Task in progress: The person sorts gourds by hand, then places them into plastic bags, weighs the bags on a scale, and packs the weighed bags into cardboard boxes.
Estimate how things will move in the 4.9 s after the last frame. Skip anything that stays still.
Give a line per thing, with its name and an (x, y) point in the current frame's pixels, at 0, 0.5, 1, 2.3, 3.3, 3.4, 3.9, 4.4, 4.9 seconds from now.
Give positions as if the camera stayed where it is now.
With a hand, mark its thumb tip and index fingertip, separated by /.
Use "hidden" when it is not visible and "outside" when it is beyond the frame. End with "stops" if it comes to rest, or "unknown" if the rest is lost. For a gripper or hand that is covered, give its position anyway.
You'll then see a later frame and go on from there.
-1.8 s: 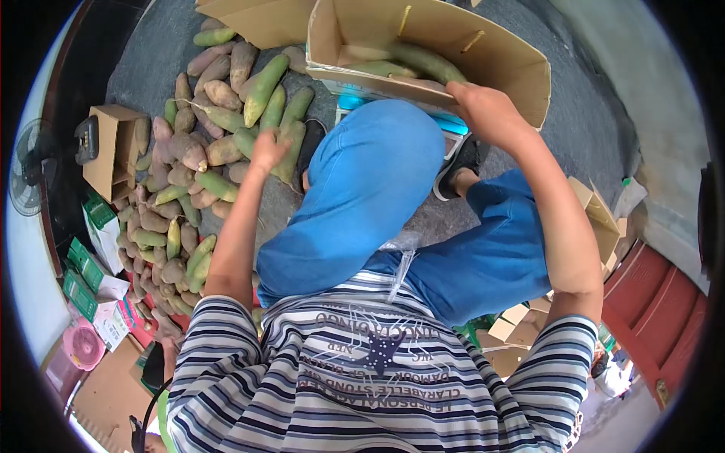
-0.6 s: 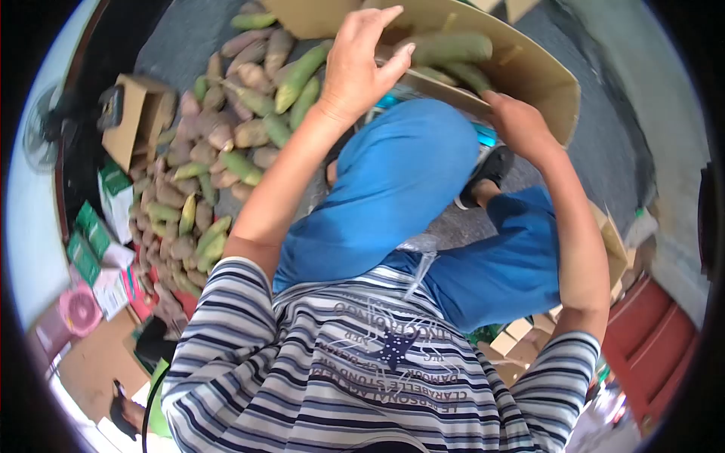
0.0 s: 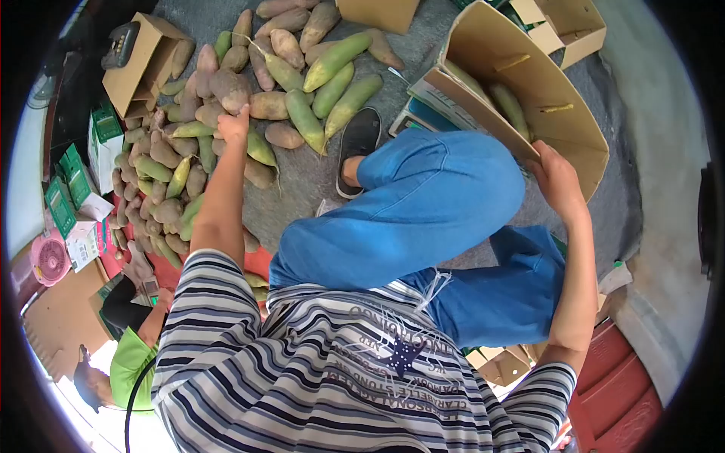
cardboard box with yellow handles: (515, 100) (520, 99) (517, 103) (518, 101) (525, 108) (537, 115) (534, 103) (527, 113) (527, 113)
large purple radish: (230, 89) (233, 83) (313, 31) (527, 121) stops
large green radish: (336, 59) (336, 59) (336, 59) (338, 57) (456, 20) (517, 67) (472, 57) stops
left hand: (244, 107)/(219, 118) (245, 90)/(240, 101) (282, 75)/(294, 63) (323, 82)/(309, 64) (474, 69)/outside (501, 83)/(521, 25) (403, 273)/(565, 61) outside/(618, 314) (437, 441)/(586, 320)
right hand: (533, 161)/(535, 151) (538, 164)/(535, 149) (533, 161)/(534, 152) (533, 162)/(534, 152) (536, 162)/(534, 159) (536, 163)/(535, 159) (545, 159)/(550, 145) (551, 290)/(530, 275) (533, 300)/(524, 284)

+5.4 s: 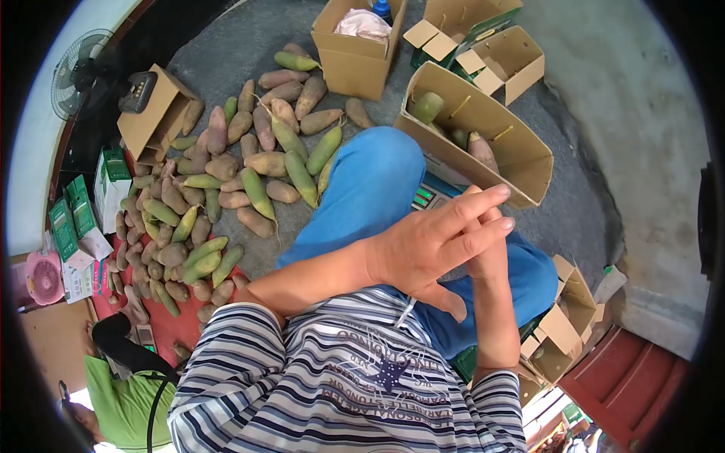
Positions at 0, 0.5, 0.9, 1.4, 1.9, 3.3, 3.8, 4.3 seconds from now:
left hand: (463, 326)/(509, 222) (135, 141)/(117, 84) (463, 357)/(516, 300) (475, 382)/(529, 329) (465, 360)/(526, 269) (440, 344)/(512, 232) (417, 345)/(455, 235) (429, 339)/(465, 229)
right hand: (461, 202)/(452, 203) (555, 207)/(548, 184) (476, 282)/(473, 268) (492, 309)/(487, 299) (490, 277)/(478, 267) (469, 245)/(456, 244) (475, 276)/(466, 254) (468, 262)/(462, 249)

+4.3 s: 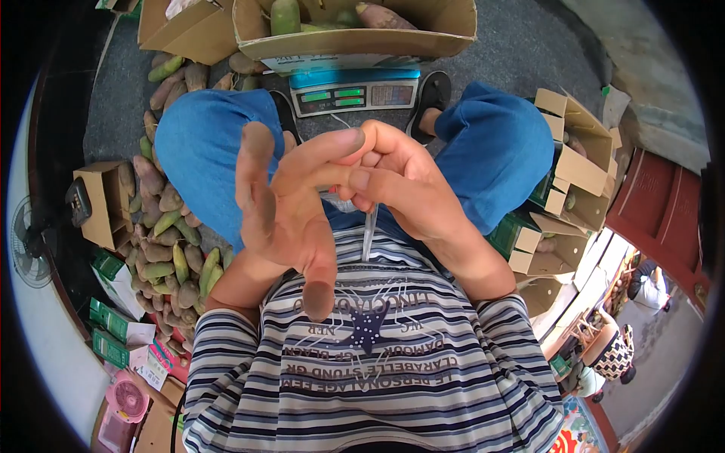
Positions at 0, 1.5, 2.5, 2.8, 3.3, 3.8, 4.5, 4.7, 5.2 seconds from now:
cardboard box with yellow handles: (355, 25) (355, 25) (353, 27) (350, 18) (353, 15) (435, 7) (557, 76) (557, 67) (557, 67)
left hand: (339, 312)/(225, 181) (405, 231)/(384, 122) outside/(233, 3) (248, 4)/(233, 17) (250, 9)/(246, 18) outside (484, 67)/(476, 69) (467, 66)/(457, 64) (364, 83)/(361, 67)
right hand: (351, 178)/(340, 162) (370, 126)/(364, 138) (528, 105)/(517, 101) (523, 46)/(521, 51) (457, 21)/(468, 32) (540, 19)/(538, 20) (581, 65)/(583, 68) (524, 36)/(527, 38) outside

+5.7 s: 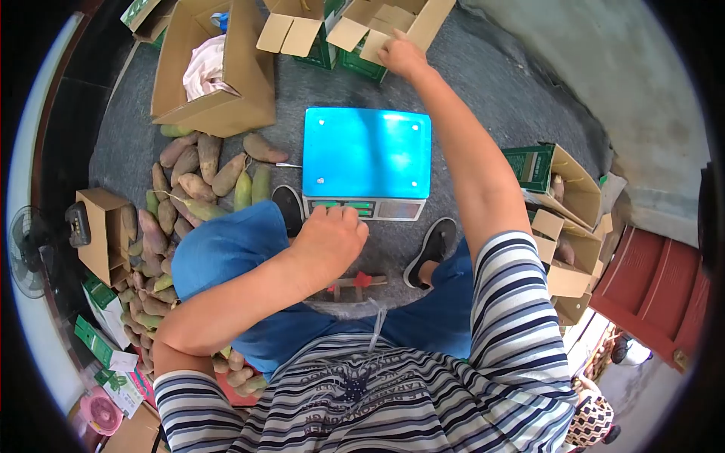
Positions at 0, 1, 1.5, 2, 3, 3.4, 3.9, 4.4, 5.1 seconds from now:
cardboard box with open flaps: (391, 32) (451, 89) (393, 138) (381, 127) (376, 129) (369, 125) (370, 120) (385, 117) (375, 127)
short green radish: hidden hidden hidden hidden (213, 275) (215, 280) (152, 268) (292, 177) hidden
left hand: (348, 249)/(349, 232) (365, 242)/(366, 232) (357, 268)/(358, 241) (378, 301)/(377, 279) (202, 259)/(184, 259) (213, 270)/(197, 267) (165, 281)/(136, 270) (301, 187)/(284, 168) (171, 257)/(169, 272)
right hand: (383, 55)/(387, 50) (387, 104)/(398, 104) (265, 167)/(267, 163) (396, 203)/(390, 175) (378, 209)/(370, 197) (374, 215)/(371, 200) (389, 206)/(383, 191) stops

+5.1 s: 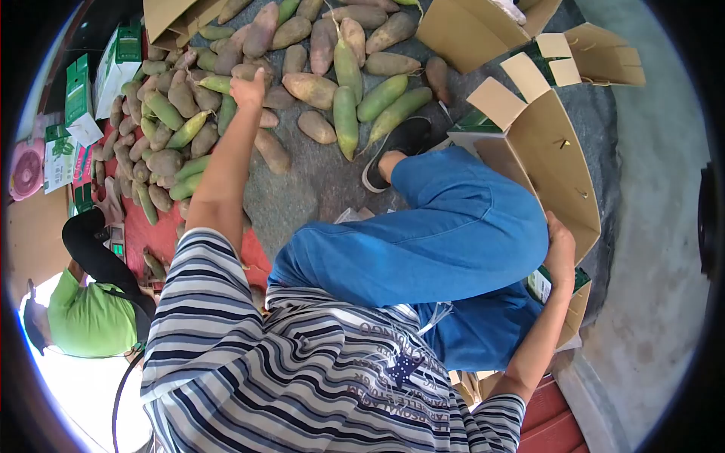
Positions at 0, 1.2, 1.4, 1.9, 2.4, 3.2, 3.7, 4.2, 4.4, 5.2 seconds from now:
cardboard box with open flaps: (538, 164) (559, 184) (566, 179) (544, 164) (549, 164) (547, 169) (541, 167) (543, 164) stops
plump brown radish: (252, 75) (544, 132) (544, 172) (511, 151) stops
tapered green radish: (346, 120) (346, 120) (346, 120) (348, 121) (350, 135) hidden hidden hidden hidden hidden
small oval brown radish: (317, 127) (317, 127) (317, 127) (317, 127) (317, 127) (317, 127) (317, 127) (339, 128) (423, 88) (544, 202)
left hand: (264, 68)/(239, 79) (556, 158)/(560, 132) (560, 167)/(564, 132) (349, 103)/(334, 80) (355, 125)/(336, 102) (463, 125)/(455, 99) (321, 127)/(306, 129) (348, 121)/(341, 126) (439, 123)/(423, 81) (331, 61)/(336, 45)

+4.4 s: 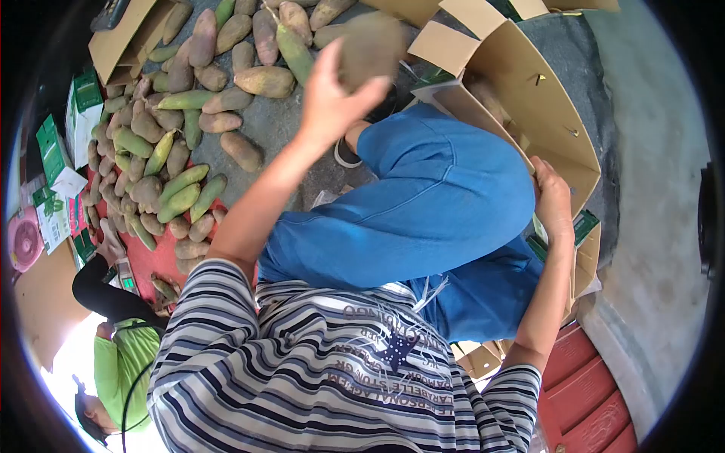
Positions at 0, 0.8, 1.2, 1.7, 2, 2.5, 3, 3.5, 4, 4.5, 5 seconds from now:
cardboard box with open flaps: (521, 108) (524, 104) (526, 105) (532, 122) (533, 126) (540, 139) (523, 113) (524, 110) (535, 121) (522, 111) (521, 109)
small oval brown radish: (369, 51) (533, 146) (533, 146) (533, 146) (533, 146) (533, 146) (533, 146) (533, 146) (533, 146) hidden hidden
green radish with long root: (294, 54) (297, 57) (297, 61) (289, 66) (287, 81) (526, 65) (511, 115) stops
oblong brown radish: (241, 151) (241, 151) (241, 151) (241, 151) (241, 151) (241, 151) (236, 145) (252, 143) (445, 49) (541, 153) (541, 153)
left hand: (381, 83)/(355, 43) (274, 49)/(277, 32) (284, 39)/(278, 17) (291, 56)/(276, 40) (298, 87)/(281, 70) (502, 83)/(511, 25) (258, 135)/(240, 132) (262, 131)/(260, 141) (446, 99)/(436, 32) (330, 77)/(315, 71) (276, 70)/(266, 91)

